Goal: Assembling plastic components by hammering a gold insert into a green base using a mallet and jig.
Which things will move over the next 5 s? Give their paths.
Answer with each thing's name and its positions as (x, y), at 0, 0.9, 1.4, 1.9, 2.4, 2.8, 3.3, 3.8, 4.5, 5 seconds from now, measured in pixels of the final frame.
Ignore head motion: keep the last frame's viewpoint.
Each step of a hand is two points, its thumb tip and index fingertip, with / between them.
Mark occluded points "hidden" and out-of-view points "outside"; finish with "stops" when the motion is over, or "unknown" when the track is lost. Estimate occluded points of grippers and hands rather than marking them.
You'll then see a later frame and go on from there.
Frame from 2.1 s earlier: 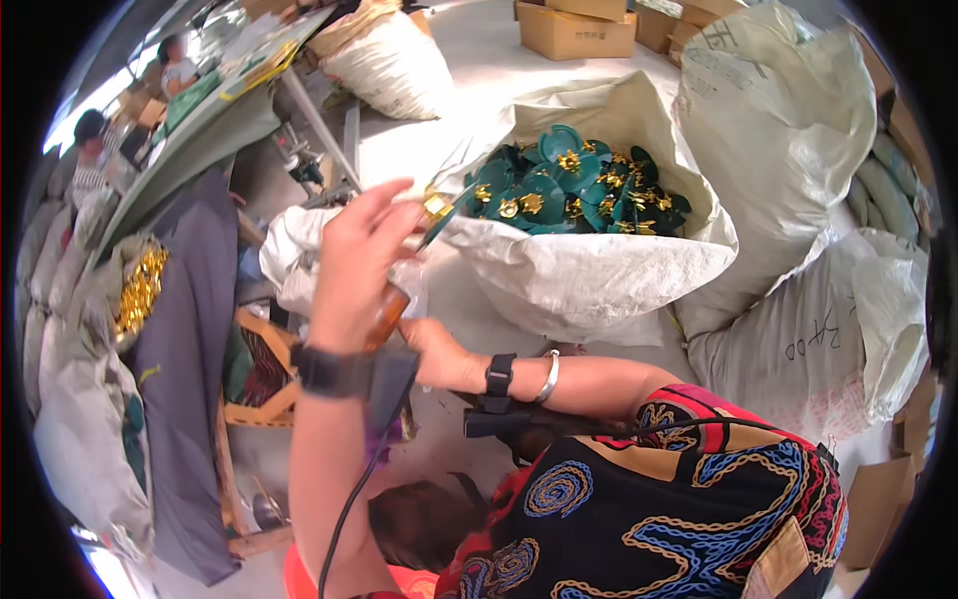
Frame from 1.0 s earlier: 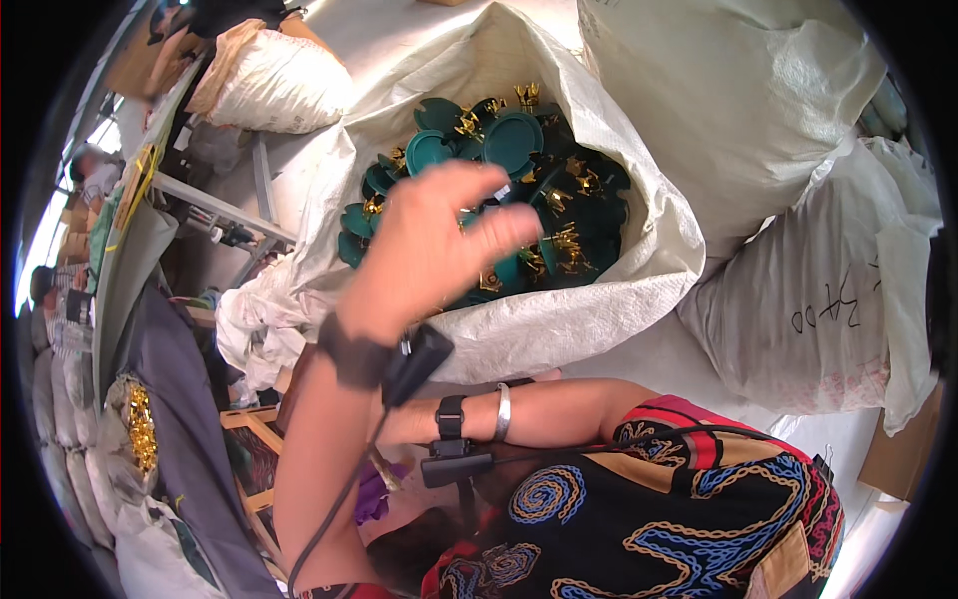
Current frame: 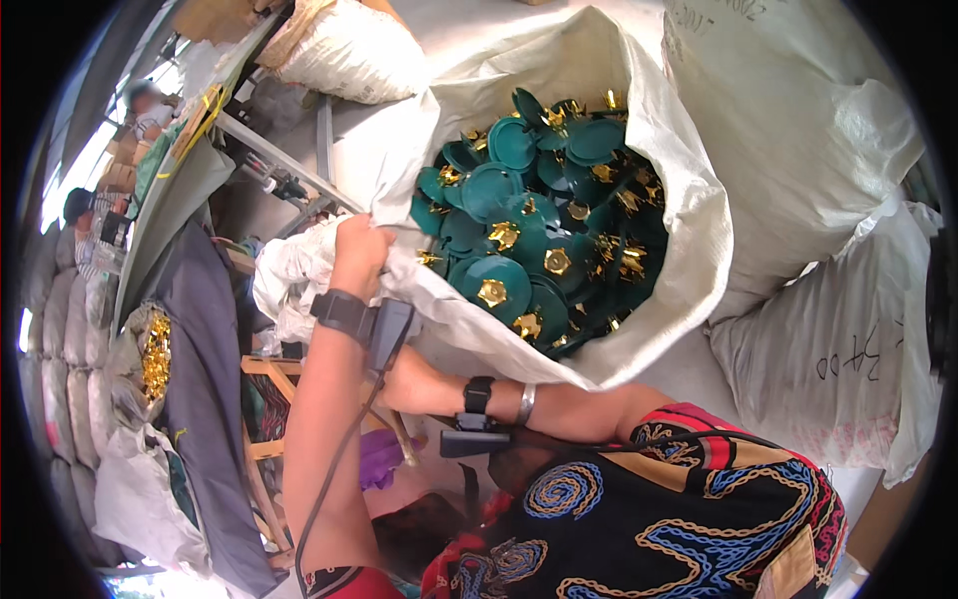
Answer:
amber-headed mallet: hidden hidden (370, 367) (362, 349) (373, 337) (374, 345) (364, 363) (370, 364) (330, 369) (250, 438)
wooden punch stick: (401, 434) (402, 444) (402, 432) (405, 419) (431, 393) (433, 399) (423, 412) (418, 423) (365, 441) (293, 486)
bunch of green bases with gold inserts: hidden hidden hidden (382, 577) (382, 577) (378, 561) (412, 565) stops
green base with gold insert: hidden hidden hidden hidden hidden hidden hidden (481, 582) (301, 518) (346, 451)
left hand: (401, 228)/(395, 214) (478, 222)/(483, 189) (410, 226)/(414, 181) outside outside (399, 589)/(407, 591) (407, 553)/(392, 557) (474, 578)/(471, 578) (319, 529)/(300, 517) (362, 467)/(350, 451)
right hand: (377, 385)/(363, 373) (370, 394)/(366, 378) (391, 384)/(380, 361) (388, 387)/(380, 373) (403, 368)/(397, 353) (408, 376)/(398, 363) (396, 390)/(386, 376) (400, 391)/(391, 381) (353, 407)/(348, 396) (275, 462)/(263, 448)

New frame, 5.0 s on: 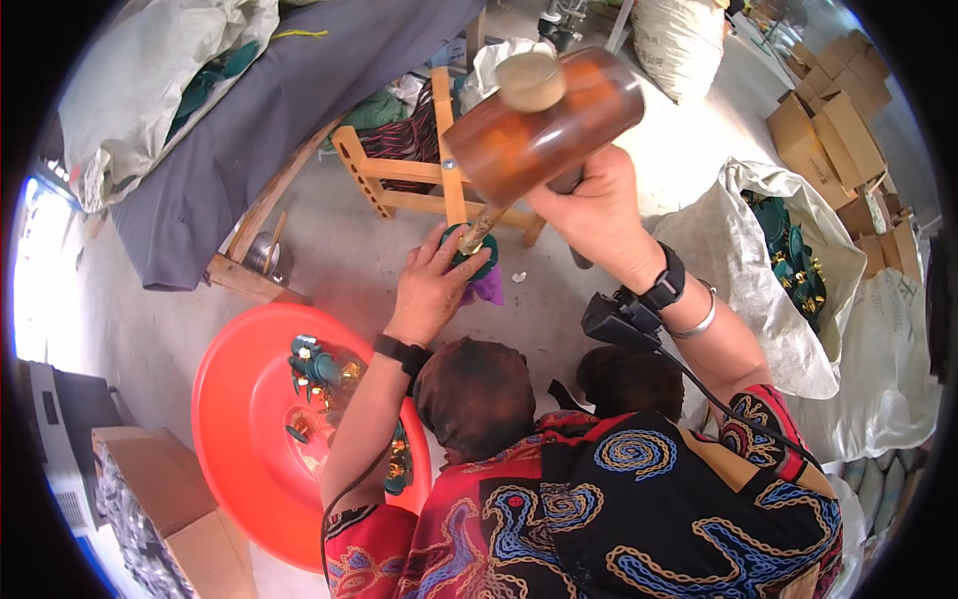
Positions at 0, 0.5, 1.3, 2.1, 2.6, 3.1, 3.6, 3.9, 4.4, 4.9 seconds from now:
amber-headed mallet: (545, 127) (508, 211) (546, 82) (479, 150) (555, 174) (609, 196) (628, 210) (654, 207) (725, 133) (566, 160)
wooden punch stick: (486, 222) (458, 270) (478, 223) (469, 234) (509, 257) (544, 277) (575, 297) (591, 286) (609, 212) (555, 245)
green base with gold insert: (472, 249) (465, 276) (478, 264) (466, 262) (797, 223) hidden hidden hidden hidden hidden
green base with gold insert: hidden hidden hidden hidden hidden hidden (337, 411) (329, 363) (521, 256) (524, 260)
left hand: (460, 279)/(484, 255) (480, 278)/(468, 253) (481, 260)/(471, 246) (469, 264)/(463, 242) (790, 198)/(768, 169) (285, 369)/(276, 360) (347, 422)/(341, 405) (331, 380)/(328, 373) (498, 263)/(500, 262) (515, 267)/(509, 242)
right hand: (522, 178)/(531, 151) (505, 229)/(489, 204) (600, 122)/(611, 92) (507, 204)/(503, 169) (571, 250)/(581, 238) (581, 246)/(587, 232) (609, 260)/(613, 245) (627, 253)/(634, 239) (668, 188)/(678, 166) (564, 213)/(574, 173)

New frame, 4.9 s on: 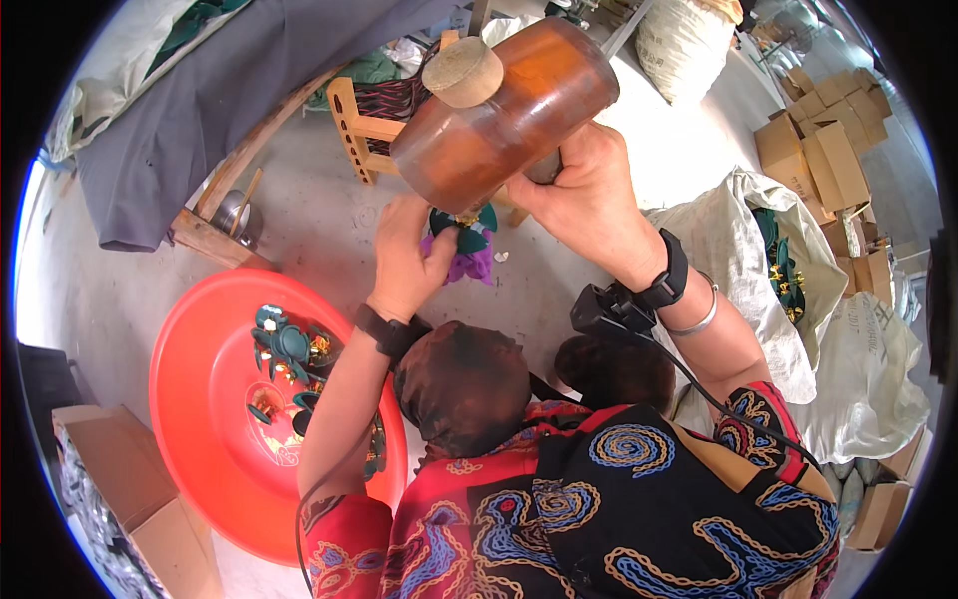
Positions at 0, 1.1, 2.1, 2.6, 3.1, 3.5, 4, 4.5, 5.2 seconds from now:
amber-headed mallet: (506, 117) (446, 131) (588, 174) (588, 186) (621, 157) (678, 99) (526, 137) (578, 83) (688, 121)
wooden punch stick: (488, 204) (467, 198) (538, 247) (525, 271) (538, 231) (543, 168) (527, 212) (489, 179) (592, 163)
green base with gold insert: (262, 409) (262, 409) (263, 415) (263, 416) (238, 347) (472, 223) (496, 233) (492, 223) (508, 200)
left hand: (454, 232)/(449, 206) (462, 226)/(462, 197) (285, 179)/(275, 152) (258, 413)/(235, 421) (239, 354)/(246, 353) (454, 218)/(460, 208) (476, 215)/(471, 179) (491, 218)/(481, 207) (479, 208)/(480, 177)
right hand: (500, 171)/(513, 130) (490, 173)/(492, 133) (576, 222)/(583, 203) (565, 235)/(569, 217) (584, 203)/(593, 184) (608, 142)/(622, 118) (525, 187)/(532, 145) (644, 95)/(667, 69) (632, 150)/(641, 135)

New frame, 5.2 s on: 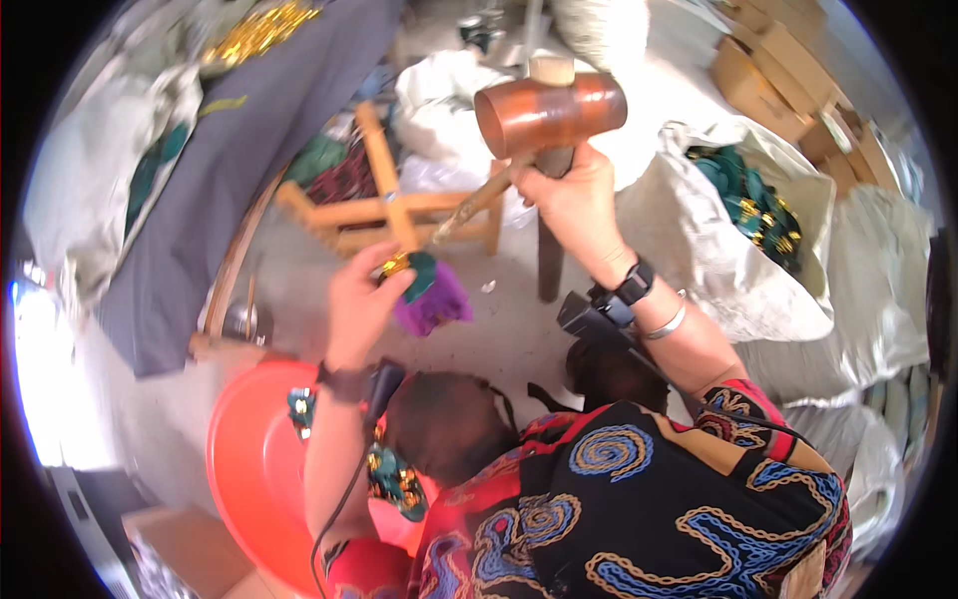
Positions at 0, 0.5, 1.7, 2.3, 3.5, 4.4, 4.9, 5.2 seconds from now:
amber-headed mallet: (551, 115) (514, 214) (562, 189) (613, 76) (527, 96) (580, 145) (599, 164) (591, 177)
wooden punch stick: (474, 204) hidden (533, 288) (523, 190) (472, 235) (514, 240) (540, 243) (536, 268)
green base with gold insert: hidden hidden (388, 434) (470, 264) (482, 266) (791, 147) hidden hidden
left hand: (406, 277)/(399, 249) (657, 113)/(637, 70) (405, 444)/(413, 421) (458, 289)/(477, 263) (485, 255)/(478, 248) (760, 126)/(736, 102) (341, 415)/(329, 404) (380, 425)/(365, 425)
right hand: (506, 174)/(512, 153) (503, 254)/(510, 233) (554, 245)/(553, 227) (567, 145)/(574, 120) (550, 149)/(536, 104) (573, 221)/(574, 202) (578, 217)/(579, 202) (576, 233)/(576, 216)

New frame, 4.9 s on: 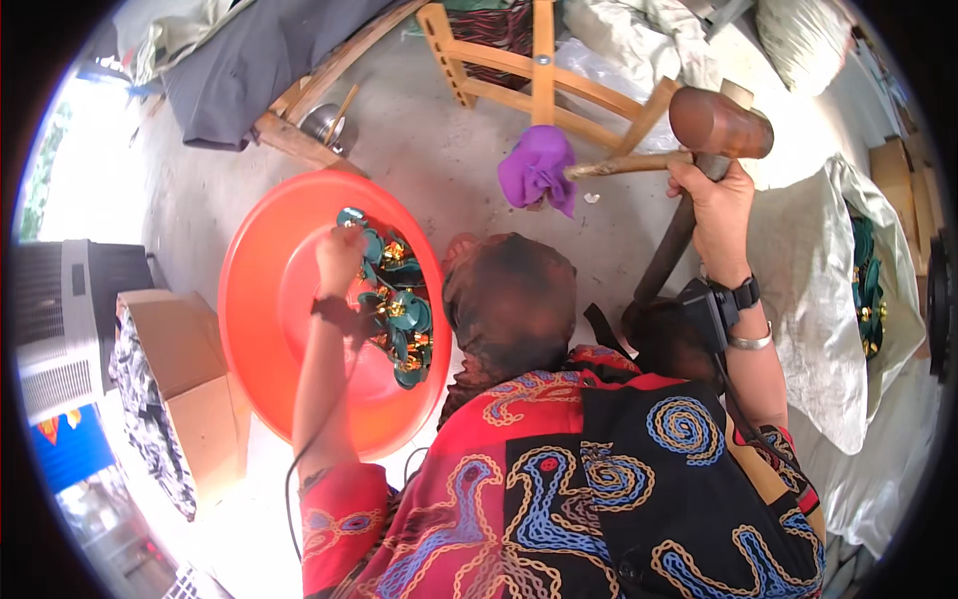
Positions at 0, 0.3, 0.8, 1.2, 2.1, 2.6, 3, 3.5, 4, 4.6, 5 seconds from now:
amber-headed mallet: (720, 126) (704, 129) (719, 116) (737, 16) (661, 24) (594, 4) (740, 127) (748, 147) (697, 137) (690, 141) (749, 100)
wooden punch stick: (626, 165) (609, 184) (616, 171) (603, 77) (580, 61) (571, 104) (673, 173) (671, 192) (606, 211) (605, 218) (626, 164)
green base with gold insert: hidden (388, 255) (380, 224) (557, 151) (564, 153) (562, 153) (696, 113) hidden hidden hidden hidden
green base with gold insert: hidden hidden hidden hidden hidden hidden hidden hidden hidden (359, 240) (424, 161)
left hand: (365, 237)/(360, 224) (399, 265)/(386, 260) (389, 223)/(378, 220) (554, 159)/(548, 130) (566, 152)/(560, 132) (562, 155)/(558, 127) (704, 120)/(712, 94) (554, 4)/outside (376, 263)/(362, 248) (359, 251)/(356, 258) (405, 172)/(414, 152)
right hand: (675, 162)/(683, 149) (664, 173)/(672, 158) (672, 153)/(686, 138) (671, 59)/(686, 35) (754, 44)/(746, 18) (593, 69)/(594, 37) (711, 158)/(722, 143) (701, 183)/(709, 163) (657, 182)/(668, 164) (648, 186)/(658, 171) (682, 141)/(696, 120)

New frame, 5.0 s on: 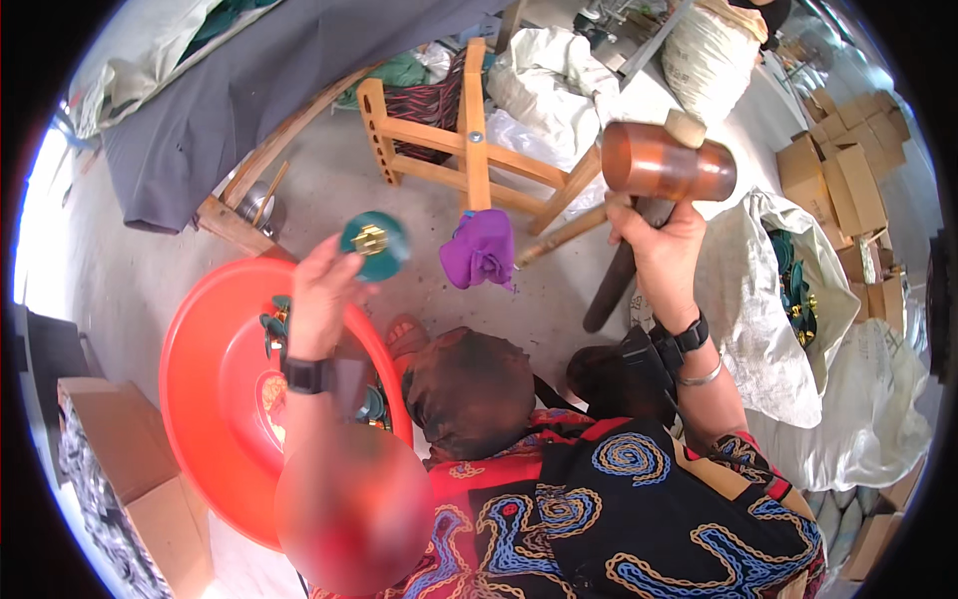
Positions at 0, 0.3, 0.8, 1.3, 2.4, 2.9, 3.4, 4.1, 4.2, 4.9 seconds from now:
amber-headed mallet: (668, 163) (651, 113) (536, 129) (626, 62) (630, 187) (627, 193) (611, 195) (710, 126) (688, 129) (768, 61)
wooden punch stick: (566, 234) (534, 194) (503, 209) (495, 194) (571, 251) (547, 271) (537, 278) (561, 192) (548, 199) (517, 203)
green base with gold insert: (373, 246) (484, 232) (495, 237) (493, 236) hidden hidden hidden hidden hidden hidden
green base with gold insert: hidden hidden hidden hidden hidden hidden (274, 332) (479, 236) (490, 240) (503, 247)
left hand: (357, 258)/(361, 237) (470, 229)/(478, 217) (499, 230)/(502, 201) (496, 231)/(496, 212) (686, 129)/(678, 73) (274, 350)/(252, 343) (299, 341)/(287, 330) (451, 235)/(454, 227) (472, 242)/(472, 235) (504, 239)/(506, 217)
right hand: (613, 207)/(623, 187) (589, 163)/(598, 139) (541, 181)/(553, 155) (619, 140)/(626, 105) (606, 233)/(613, 210) (594, 239)/(601, 221) (579, 245)/(585, 225) (632, 178)/(646, 151) (614, 181)/(625, 156) (702, 101)/(729, 112)

